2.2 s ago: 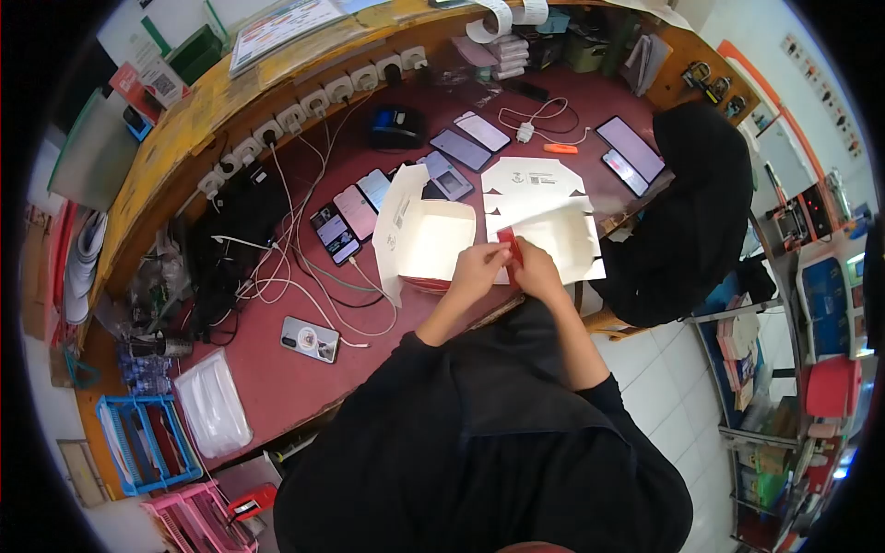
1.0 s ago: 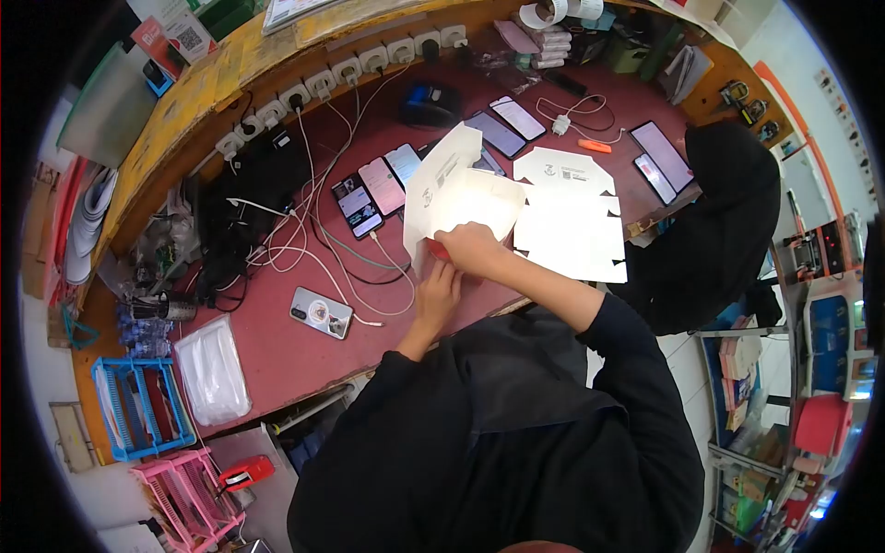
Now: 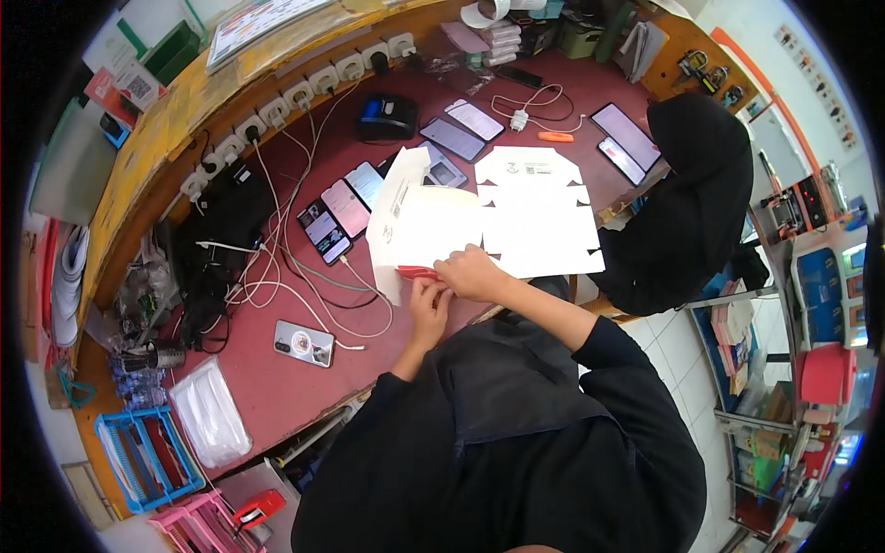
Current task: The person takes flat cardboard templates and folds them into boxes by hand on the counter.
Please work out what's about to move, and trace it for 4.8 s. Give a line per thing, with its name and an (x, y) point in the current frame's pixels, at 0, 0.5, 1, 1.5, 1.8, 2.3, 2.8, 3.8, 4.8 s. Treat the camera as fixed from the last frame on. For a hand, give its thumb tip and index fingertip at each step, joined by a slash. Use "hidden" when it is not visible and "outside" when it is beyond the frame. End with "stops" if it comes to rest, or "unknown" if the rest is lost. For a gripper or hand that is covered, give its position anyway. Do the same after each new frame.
stack of nested red and white boxes: (426, 268) (448, 219) (457, 232) (474, 238) (504, 195) (507, 201) (509, 213) (423, 238) (433, 237)
red and white cardboard box: (429, 228) (423, 252) (417, 255) hidden hidden hidden hidden hidden hidden
red and white cardboard box: hidden hidden hidden hidden hidden hidden hidden (535, 206) (594, 253)
left hand: (449, 291)/(447, 286) (413, 305)/(399, 300) (391, 314)/(383, 301) (403, 286)/(388, 282) (482, 263)/(461, 239) (467, 256)/(463, 242) (472, 259)/(470, 249) (478, 252)/(451, 229) (571, 310)/(562, 208)
right hand: (445, 280)/(448, 272) (485, 225)/(473, 233) (485, 252)/(482, 243) (502, 283)/(500, 212) (499, 287)/(500, 215) (494, 293)/(491, 223) (495, 299)/(498, 228) (570, 246)/(579, 227) (608, 243)/(610, 246)

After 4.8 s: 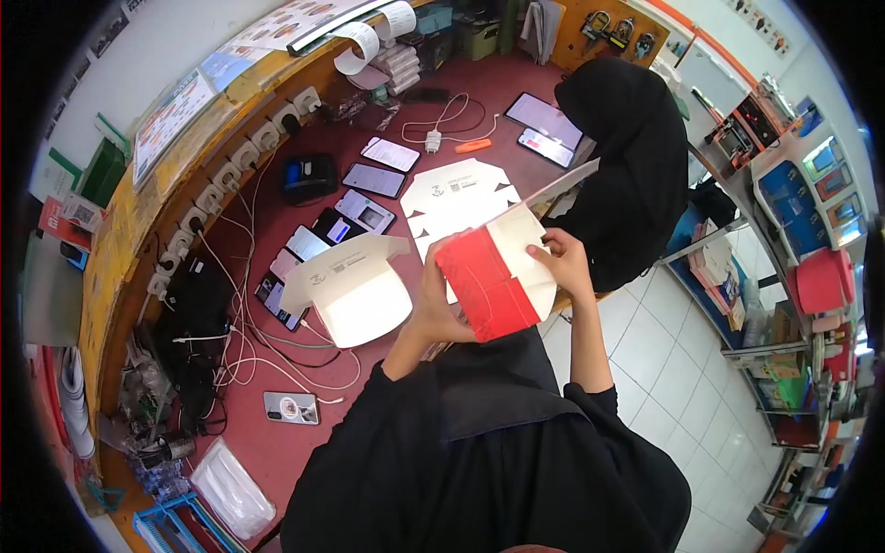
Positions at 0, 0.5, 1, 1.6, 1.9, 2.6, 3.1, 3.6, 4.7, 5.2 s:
stack of nested red and white boxes: (355, 293) (355, 293) (355, 293) (346, 303) (338, 324) (354, 288) (388, 287) (383, 289) (338, 298) (338, 298)
red and white cardboard box: (512, 263) (581, 212) (553, 257) (503, 252) (357, 312) (366, 279) (364, 271) (390, 288) (339, 295) (339, 295)
red and white cardboard box: (473, 283) (463, 238) (442, 205) (442, 205) (442, 205) (442, 205) (442, 205) (442, 205) (449, 202) (416, 234)
left hand: (497, 328)/(455, 236) (489, 282)/(437, 207) (500, 278)/(458, 224) (327, 333)/(328, 295) (353, 341)/(352, 334) (384, 341)/(381, 334) (384, 327)/(380, 321) (383, 330)/(379, 327) (392, 339)/(383, 339) (403, 308)/(382, 276)
right hand: (530, 245)/(534, 247) (604, 236)/(610, 239) (592, 233)/(602, 221) (467, 248)/(466, 239) (385, 269)/(385, 265) (354, 280)/(347, 274) (336, 331)/(338, 327) (389, 342)/(392, 333) (466, 187)/(483, 161) (421, 320)/(398, 292)

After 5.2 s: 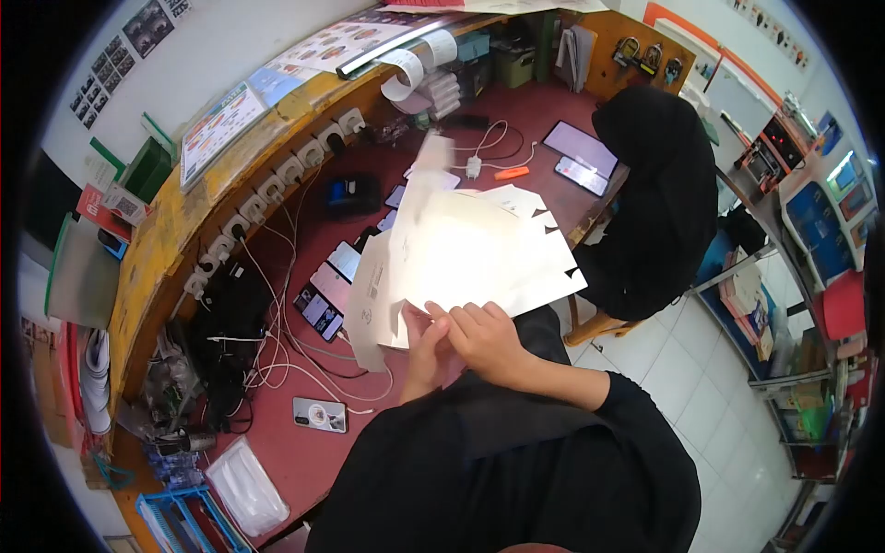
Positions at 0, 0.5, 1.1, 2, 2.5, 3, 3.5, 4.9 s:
red and white cardboard box: (456, 256) (486, 276) (476, 282) (492, 308) (408, 292) (394, 290) (396, 293) (408, 298)
left hand: (442, 323)/(424, 292) (450, 338)/(446, 311) (440, 315)/(440, 305) (426, 351)/(424, 322) (417, 357)/(408, 347) (413, 356)/(409, 349) (412, 355)/(407, 349) (543, 314)/(535, 293)
right hand: (459, 335)/(439, 308) (539, 226)/(531, 211) (572, 262)/(572, 265) (523, 265)/(524, 255) (416, 253)/(411, 249) (384, 345)/(390, 334) (409, 343)/(415, 331) (557, 298)/(558, 299)

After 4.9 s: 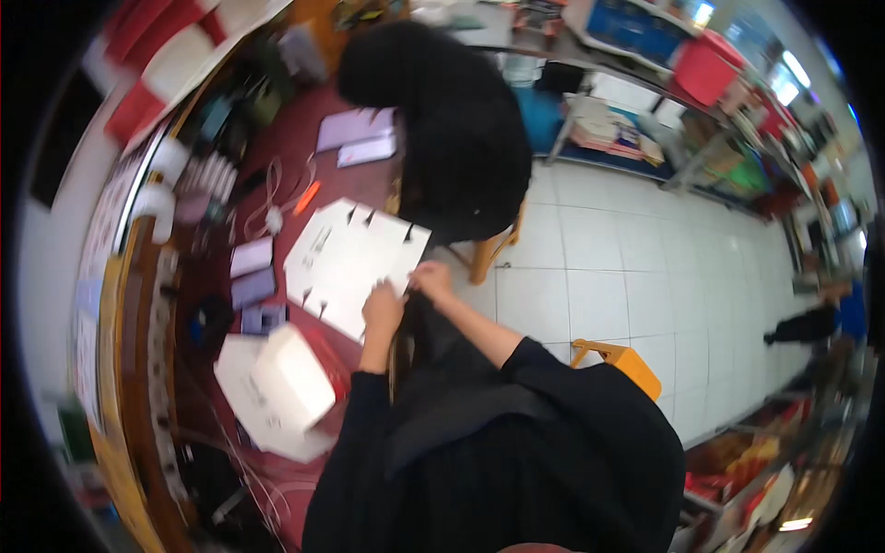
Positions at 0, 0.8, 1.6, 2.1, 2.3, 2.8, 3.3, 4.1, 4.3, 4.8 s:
red and white cardboard box template: (354, 265) (337, 258) (330, 249) (347, 241) (350, 241) (399, 252) (477, 308) (463, 331) (449, 277) (439, 276)
left hand: (408, 298)/(389, 285) (348, 277)/(339, 277) (361, 315)/(373, 269) (397, 274)/(403, 243) (401, 287)/(414, 254) (423, 304)/(449, 268) (444, 340)/(460, 330) (430, 329)/(425, 325) (425, 324)/(410, 311) (402, 342)/(383, 321)
right hand: (410, 274)/(413, 274) (396, 274)/(405, 258) (407, 272)/(396, 237) (477, 316)/(479, 273) (456, 369)/(462, 326) (453, 334)/(463, 289) (470, 297)/(462, 274) (499, 373)/(478, 337) (559, 328)/(551, 306) (437, 339)/(447, 315)

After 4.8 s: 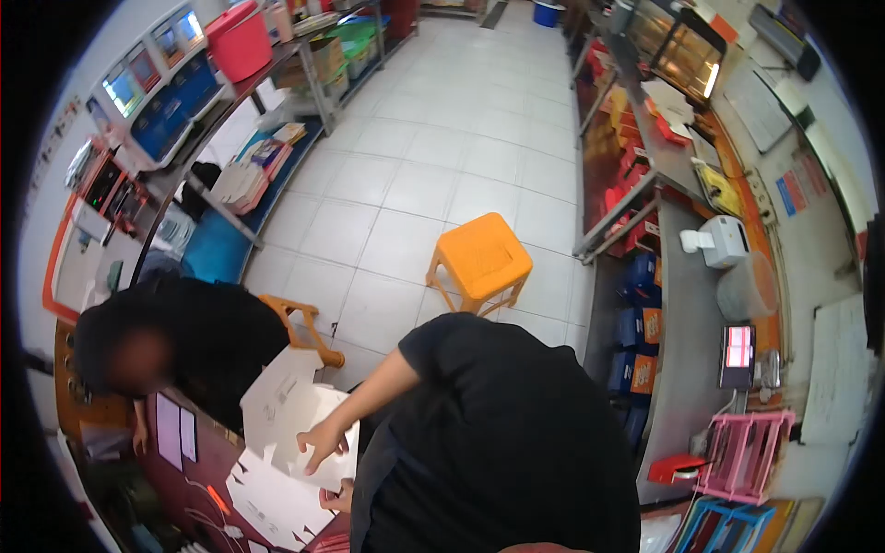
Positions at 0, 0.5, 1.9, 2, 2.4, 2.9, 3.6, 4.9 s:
red and white cardboard box template: (304, 415) (309, 422) (293, 430) (288, 423) (262, 414) (244, 425) (269, 456) outside
left hand: (340, 479)/(319, 487) (335, 496)/(330, 503) (282, 480)/(285, 483) (283, 469)/(274, 475) (265, 474)/(260, 476) (257, 504)/(249, 504) (277, 513)/(266, 518) outside
right hand: (314, 474)/(307, 449) (307, 473)/(294, 459) (349, 464)/(333, 463) (343, 461)/(326, 458) (318, 454)/(303, 454) (295, 458)/(280, 456) (288, 501)/(260, 502) outside

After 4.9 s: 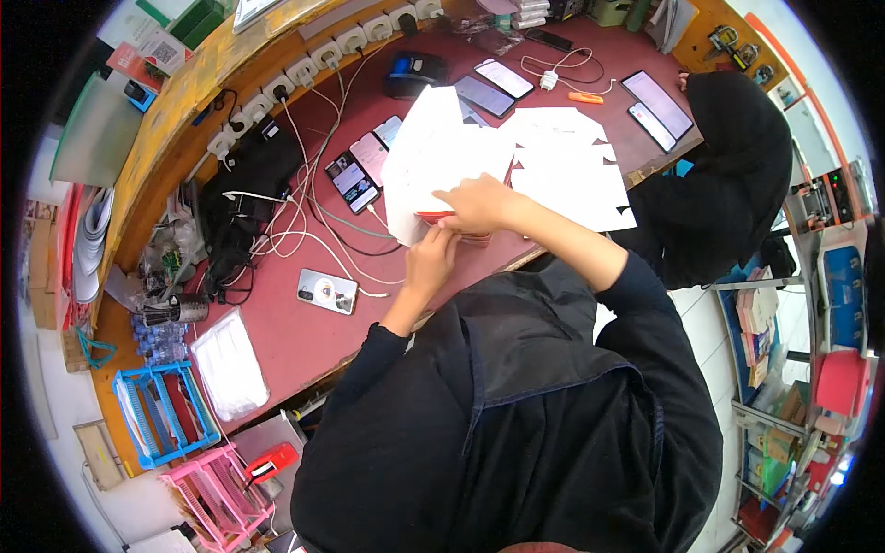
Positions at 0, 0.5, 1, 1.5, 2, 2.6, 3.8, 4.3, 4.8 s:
red and white cardboard box template: (570, 166) (570, 166) (574, 175) (584, 153) (594, 155) (639, 131) (613, 298) (605, 296) (617, 275)
left hand: (456, 236)/(453, 228) (474, 243)/(473, 238) (589, 231)/(585, 215) (601, 196)/(582, 190) (607, 182)/(601, 184) (642, 159)/(652, 158) (596, 291)/(605, 284) (607, 284)/(609, 263) (565, 274)/(562, 243)
right hand: (448, 218)/(447, 201) (469, 234)/(477, 227) (641, 254)/(649, 245) (613, 242)/(618, 236) (621, 197)/(615, 191) (668, 221)/(676, 196) (627, 271)/(624, 262) (606, 320)/(616, 289) (625, 336)/(635, 321)

